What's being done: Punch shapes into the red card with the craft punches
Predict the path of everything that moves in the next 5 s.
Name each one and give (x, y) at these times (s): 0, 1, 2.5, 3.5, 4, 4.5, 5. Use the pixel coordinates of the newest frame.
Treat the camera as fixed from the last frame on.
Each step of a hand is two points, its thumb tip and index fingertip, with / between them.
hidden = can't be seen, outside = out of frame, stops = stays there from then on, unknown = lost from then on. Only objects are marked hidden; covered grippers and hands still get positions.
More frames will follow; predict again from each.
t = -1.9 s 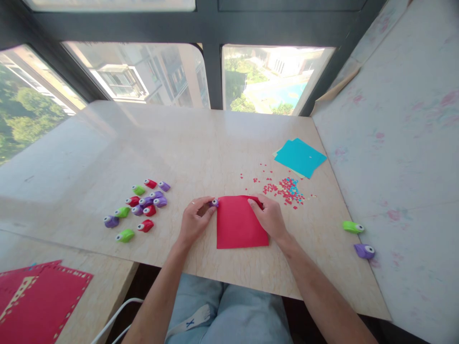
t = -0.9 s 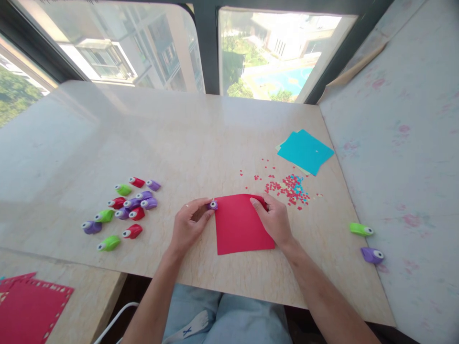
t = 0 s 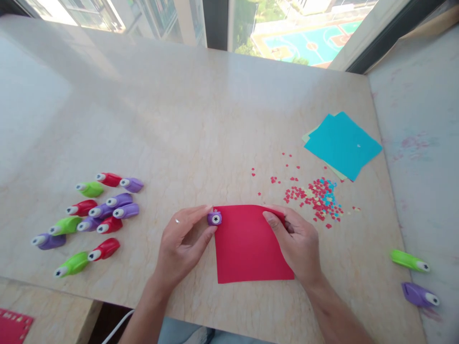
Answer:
left hand: (211, 228)/(212, 210) (209, 225)/(209, 209) (194, 214)/(189, 227) (217, 216)/(201, 229) (219, 219)/(199, 226) (221, 219)/(201, 224) (218, 221)/(198, 218)
right hand: (268, 215)/(264, 210) (265, 216)/(261, 212) (265, 215)/(261, 210) (267, 216)/(272, 227) (266, 215)/(273, 227) (266, 215)/(271, 226) (270, 216)/(268, 221)

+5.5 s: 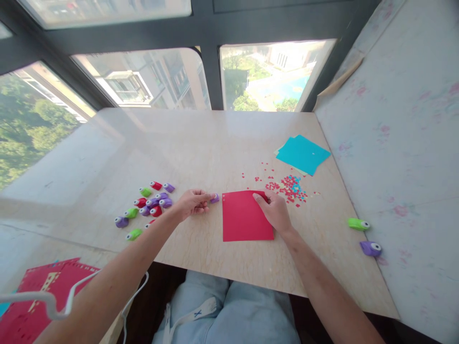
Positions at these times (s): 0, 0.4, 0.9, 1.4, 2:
red card: (247, 216) (247, 217) (246, 217) (241, 224) (258, 199)
purple craft punch: (214, 199) (213, 198) (199, 190) stops
left hand: (217, 196)/(207, 200) (215, 199)/(208, 198) (204, 191)/(202, 192) stops
right hand: (256, 194)/(256, 200) (256, 195)/(258, 202) (256, 194)/(256, 200) (247, 198)/(247, 203) (276, 186)/(278, 181)

